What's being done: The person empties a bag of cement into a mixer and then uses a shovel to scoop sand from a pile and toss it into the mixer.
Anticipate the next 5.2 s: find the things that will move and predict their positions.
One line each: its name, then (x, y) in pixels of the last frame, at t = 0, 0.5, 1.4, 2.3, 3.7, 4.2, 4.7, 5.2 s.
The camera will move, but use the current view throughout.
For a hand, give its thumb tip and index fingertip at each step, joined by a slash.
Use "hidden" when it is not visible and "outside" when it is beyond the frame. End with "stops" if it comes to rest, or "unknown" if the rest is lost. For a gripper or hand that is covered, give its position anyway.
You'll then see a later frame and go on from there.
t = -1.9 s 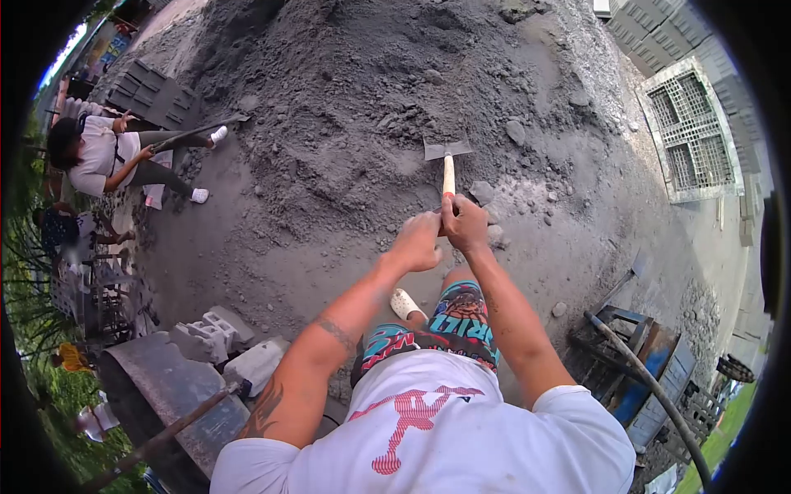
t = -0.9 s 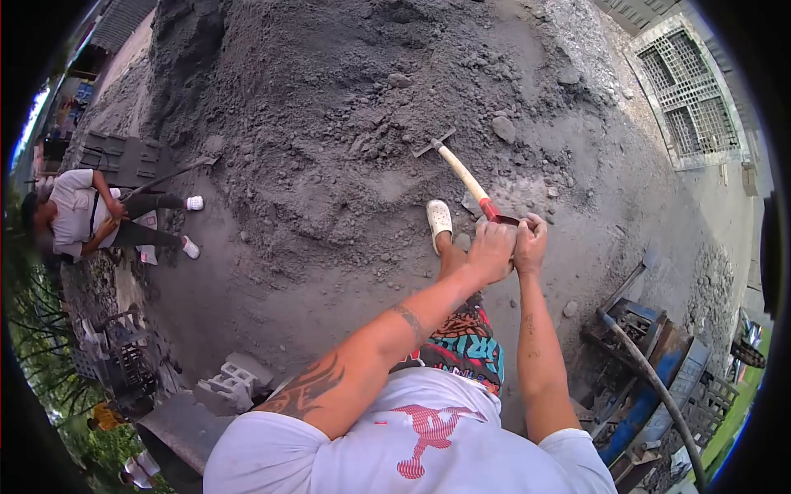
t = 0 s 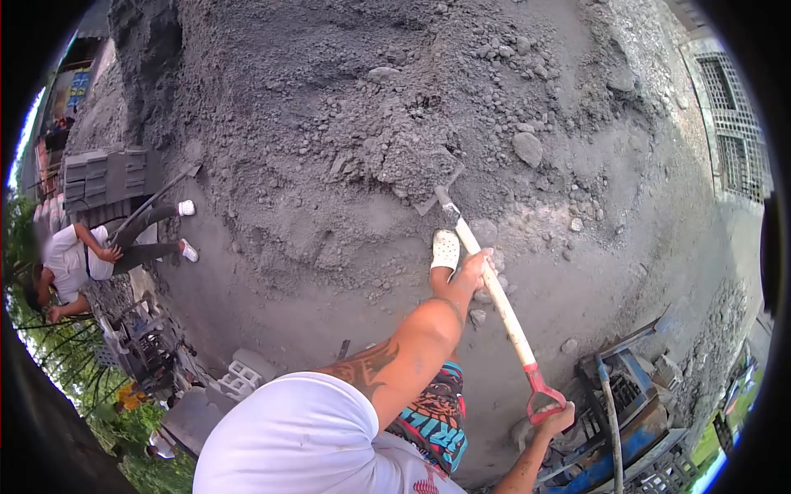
shovel with wooden shaft and red handle: (491, 282) (340, 344) (223, 491) (333, 481) (198, 356) (279, 359) (282, 367) (318, 361)
left hand: (492, 248)/(490, 252) (344, 328)/(347, 330) (211, 479)/(213, 475) (342, 420)/(347, 421) (219, 377)/(220, 373) (324, 416)/(322, 408) (311, 340)/(319, 342) (327, 338)/(327, 340)
right hand: (569, 405)/(560, 406) (539, 403)/(527, 409) outside/(255, 491) outside (208, 364)/(215, 352) (327, 406)/(330, 405) (338, 424)/(332, 429) (386, 444)/(380, 447)

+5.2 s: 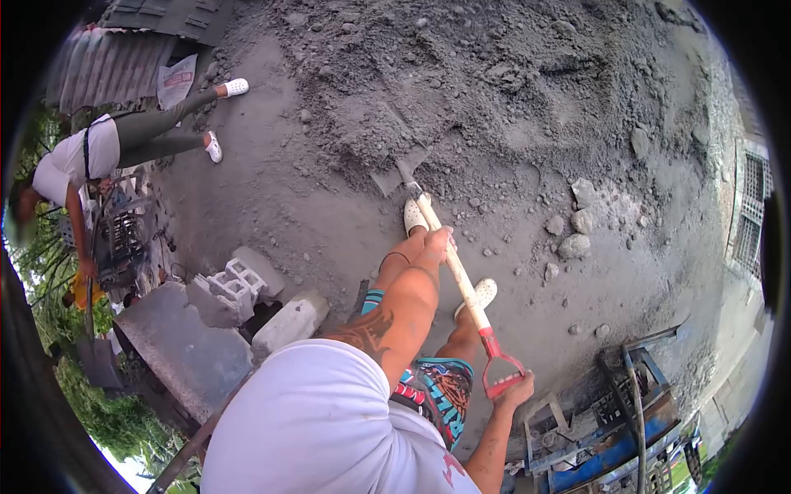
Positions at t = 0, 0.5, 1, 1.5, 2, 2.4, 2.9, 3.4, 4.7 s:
shovel with wooden shaft and red handle: (447, 251) (500, 362) (373, 378) (227, 458) (362, 432) (501, 426) (570, 359) (586, 339) (509, 195)
left hand: (452, 228)/(451, 231) (512, 350)/(509, 350) (376, 370)/(373, 367) (204, 442)/(211, 440) (356, 387)/(356, 396) (503, 372)/(503, 374) (547, 403)/(551, 388) (568, 386)/(564, 381) (501, 166)/(503, 175)
right hand: (530, 370)/(519, 376) (572, 459)/(562, 462) (533, 419)/(524, 425) (334, 485)/(337, 468) (479, 482)/(470, 480) outside (568, 390)/(559, 386) (582, 383)/(582, 383) (555, 315)/(548, 316)

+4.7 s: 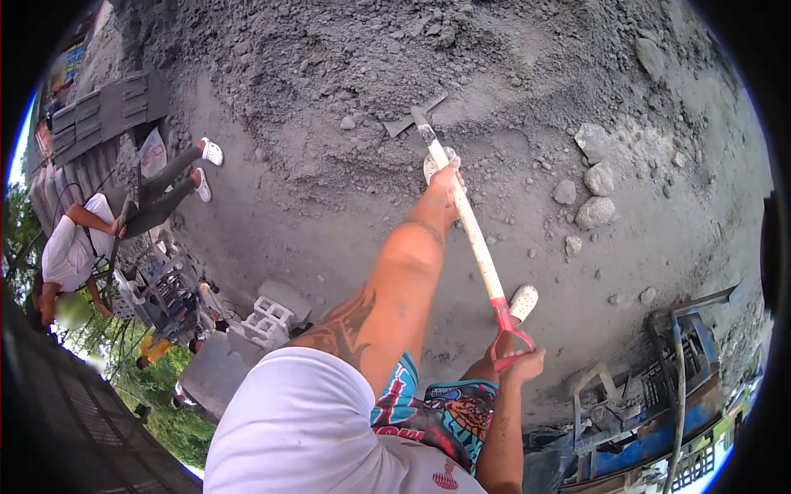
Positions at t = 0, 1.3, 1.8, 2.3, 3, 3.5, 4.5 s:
shovel with wooden shaft and red handle: (462, 207) (464, 403) (261, 489) (291, 441) (515, 462) outside (514, 257)
left hand: (451, 162)/(459, 172) (475, 409)/(478, 408) (240, 471)/(245, 470) (278, 415)/(282, 415) (517, 412)/(526, 405) outside (531, 413)/(539, 395)
right hand: (540, 355)/(529, 358) (604, 461)/(600, 460) outside outside/(383, 491) outside outside (571, 369)/(567, 361)

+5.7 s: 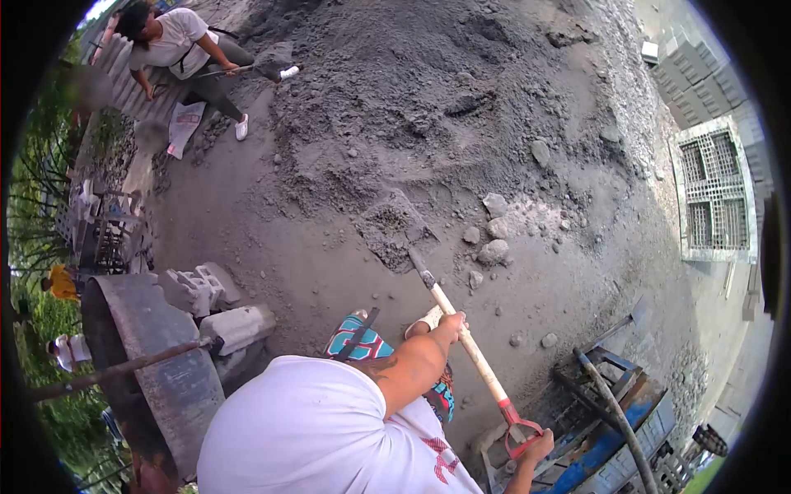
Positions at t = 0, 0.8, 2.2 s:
shovel with wooden shaft and red handle: (455, 321) (136, 364) (450, 288)
left hand: (465, 315)/(464, 317) (126, 343)/(132, 345) (454, 291)/(453, 294)
right hand: (549, 431)/(540, 434) (211, 361)/(227, 358) (493, 364)/(483, 366)

